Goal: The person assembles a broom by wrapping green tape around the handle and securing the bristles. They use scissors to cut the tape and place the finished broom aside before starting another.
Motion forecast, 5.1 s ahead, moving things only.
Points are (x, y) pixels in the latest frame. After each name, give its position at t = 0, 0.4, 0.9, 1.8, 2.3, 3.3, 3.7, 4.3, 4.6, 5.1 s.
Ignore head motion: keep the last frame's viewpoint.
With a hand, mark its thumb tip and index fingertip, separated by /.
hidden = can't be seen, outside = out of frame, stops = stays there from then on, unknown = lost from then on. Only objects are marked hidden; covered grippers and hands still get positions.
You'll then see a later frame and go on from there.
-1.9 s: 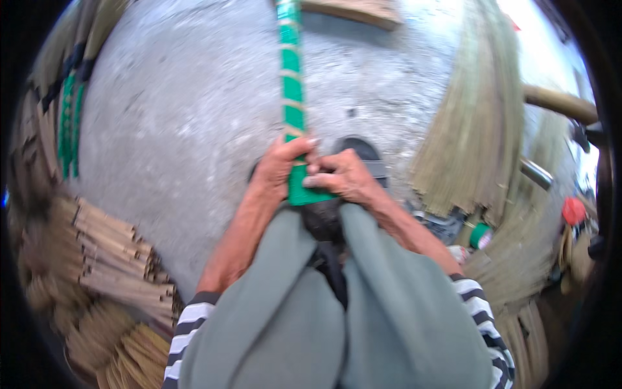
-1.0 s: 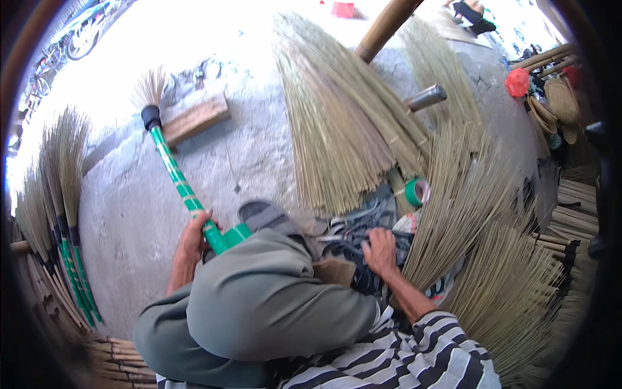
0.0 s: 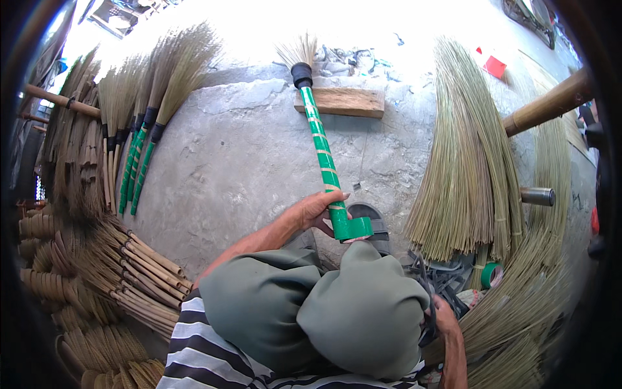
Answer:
broom with green-taped handle: (317, 131) (326, 131) (328, 138) (328, 137) (327, 139) (320, 138) (330, 135) (334, 138) (335, 134) (336, 122)
green tape roll: (358, 229) (375, 223) (377, 215) (380, 212) (369, 212) (428, 197) (448, 200) stops
dark-handled scissors: (429, 295) (401, 247) (403, 243) (394, 239) (422, 276) (422, 237) stops
left hand: (345, 191)/(346, 204) (355, 183)/(365, 203) (355, 188)/(359, 201) (356, 189)/(362, 200) (352, 190)/(356, 202) (338, 176)/(336, 178) (359, 159)/(354, 164) (361, 157)/(359, 162) (363, 149)/(361, 155) (363, 133)/(362, 142)
right hand: (422, 306)/(422, 305) (398, 261)/(397, 260) (404, 258)/(400, 269) (401, 260)/(395, 274) (422, 300)/(428, 296) (423, 214)/(428, 207) (419, 224)/(428, 218) (380, 203)/(368, 211) (392, 217)/(397, 211) (381, 206)/(392, 187)

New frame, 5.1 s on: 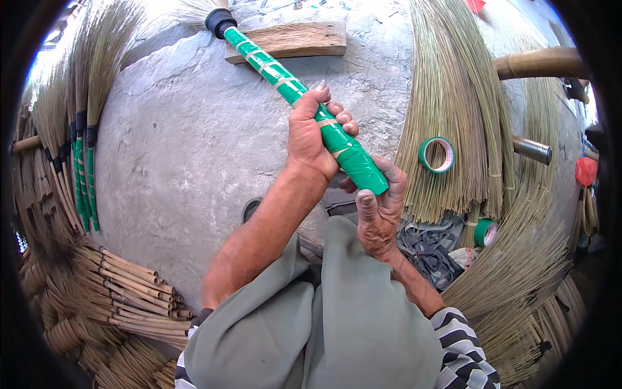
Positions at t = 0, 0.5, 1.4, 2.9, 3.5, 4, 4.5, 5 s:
broom with green-taped handle: (277, 76) (274, 78) (219, 55) hidden hidden (44, 235) (140, 275) hidden
left hand: (321, 85)/(322, 96) (324, 106)/(326, 115) (212, 15)/(227, 34) unknown
right hand: (362, 196)/(372, 159) (348, 151)/(338, 157) (368, 235)/(365, 210) (419, 151)/(378, 165) (336, 224)/(331, 185) (338, 175)/(340, 147) (343, 191)/(348, 173) (354, 199)/(356, 185)

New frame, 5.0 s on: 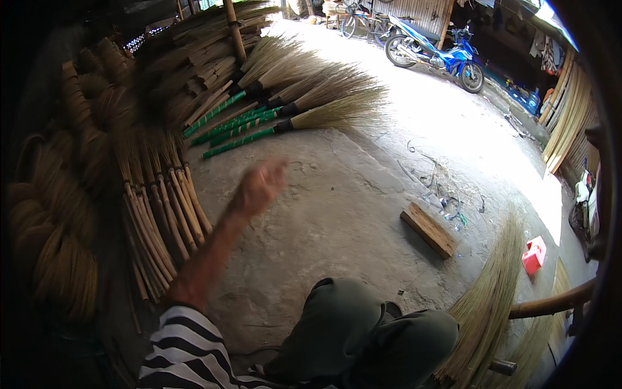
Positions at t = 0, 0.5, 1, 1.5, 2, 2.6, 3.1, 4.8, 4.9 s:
broom with bare bamboo handle: outside outside outside outside outside hidden hidden (488, 275) (489, 274)
left hand: (286, 176)/(285, 161) outside (434, 262)/(448, 251) (410, 263)/(416, 252) (423, 262)/(428, 251) (419, 260)/(422, 247) (421, 257)/(424, 246) (369, 264)/(365, 258) (371, 263)/(368, 257)
right hand: (394, 330)/(397, 326) (394, 337)/(395, 334) (401, 376)/(402, 373) outside outside unknown

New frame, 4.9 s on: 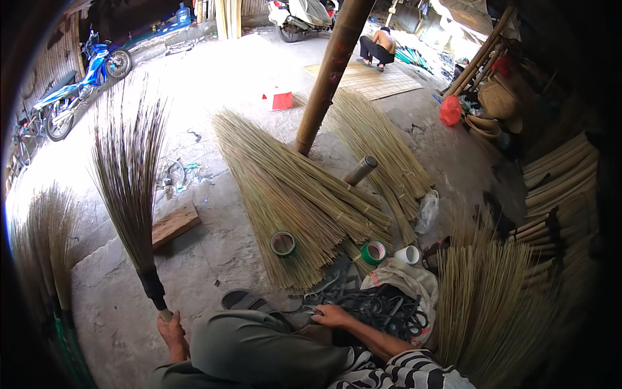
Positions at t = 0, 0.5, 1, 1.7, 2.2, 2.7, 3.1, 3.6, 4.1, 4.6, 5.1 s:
green tape roll: (282, 243) (282, 243) (287, 243) (218, 214) (189, 242) (160, 259) (171, 272) (180, 275) (189, 274) (201, 233) (175, 278)
broom with bare bamboo handle: (147, 270) (160, 257) (124, 251) stops
left hand: (176, 314)/(170, 314) (185, 313)/(170, 305) (174, 321)/(160, 310) (181, 270)/(171, 226) (182, 277)/(180, 241) (153, 282)/(159, 260) (166, 290)/(171, 272) (178, 291)/(182, 277) (186, 291)/(183, 276) (196, 286)/(192, 286) (150, 303)/(163, 296)
right hand: (311, 317)/(312, 309) (297, 257)/(298, 243) (294, 232)/(294, 231) (205, 233)/(204, 205) (181, 251)/(177, 228) (194, 268)/(185, 237) (189, 275)/(179, 256) (195, 266)/(192, 258) (210, 258)/(209, 252) (221, 219)/(216, 205) (204, 240)/(183, 237)

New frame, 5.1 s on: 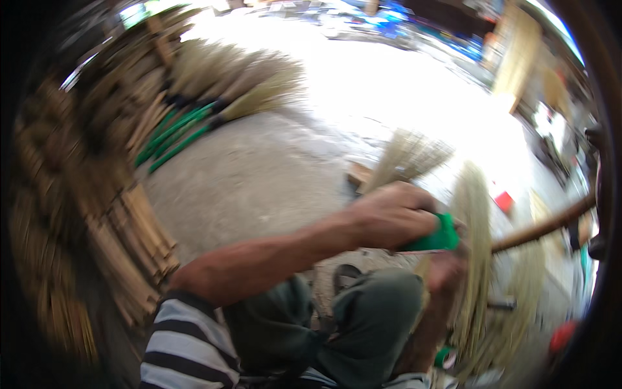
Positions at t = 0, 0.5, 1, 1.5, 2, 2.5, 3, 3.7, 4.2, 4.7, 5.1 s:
green tape roll: (434, 233) (432, 215) (434, 211) (431, 218) (424, 223) (412, 216) (418, 214) (410, 216) (359, 238) (346, 246) (344, 249)
left hand: (431, 228)/(428, 234) (406, 178)/(414, 170) (423, 190)/(421, 185) (422, 202)/(419, 196) (415, 206)/(412, 204) (407, 196)/(400, 195) (411, 196)/(406, 197) (408, 193)/(400, 192) (353, 222)/(346, 223) (336, 224)/(330, 226) (334, 225)/(330, 227)
right hand: (465, 238)/(446, 219) (457, 237)/(447, 224) (445, 232)/(438, 223) (440, 235)/(434, 225) (432, 241)/(429, 233) (412, 236)/(417, 233) (417, 227)/(420, 226) (419, 220)/(412, 221) (359, 242)/(362, 245) (346, 245)/(349, 250) (344, 245)/(346, 251)

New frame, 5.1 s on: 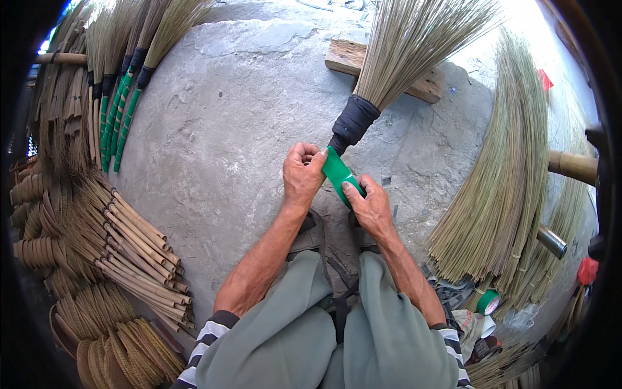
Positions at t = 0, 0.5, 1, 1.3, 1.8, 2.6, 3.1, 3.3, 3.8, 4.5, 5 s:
green tape roll: (348, 187) (349, 189) (349, 190) (352, 190) (352, 189) (356, 190) (355, 194) (368, 179) (353, 165) (343, 184) (341, 183)
broom with bare bamboo handle: (358, 115) (358, 115) (358, 115) (358, 115) (358, 115) (358, 115) (372, 123) (385, 105) (367, 98) (371, 96) (364, 94)
left hand: (324, 153)/(319, 156) (331, 157)/(325, 156) (337, 158)/(323, 150) (344, 156)/(329, 148) (336, 148)/(336, 152) (341, 183)/(337, 144) (314, 221)/(304, 204) (329, 217)/(333, 213) (342, 145)/(319, 129) (379, 114)/(368, 113) (368, 123)/(353, 115)
right hand: (345, 185)/(353, 189) (347, 186)/(356, 193) (348, 187)/(356, 195) (349, 187)/(356, 196) (351, 186)/(354, 194) (353, 186)/(355, 192) (353, 188)/(356, 195) (364, 170)/(364, 182) (349, 156)/(358, 171) (341, 167)/(342, 181) (337, 168)/(337, 178)

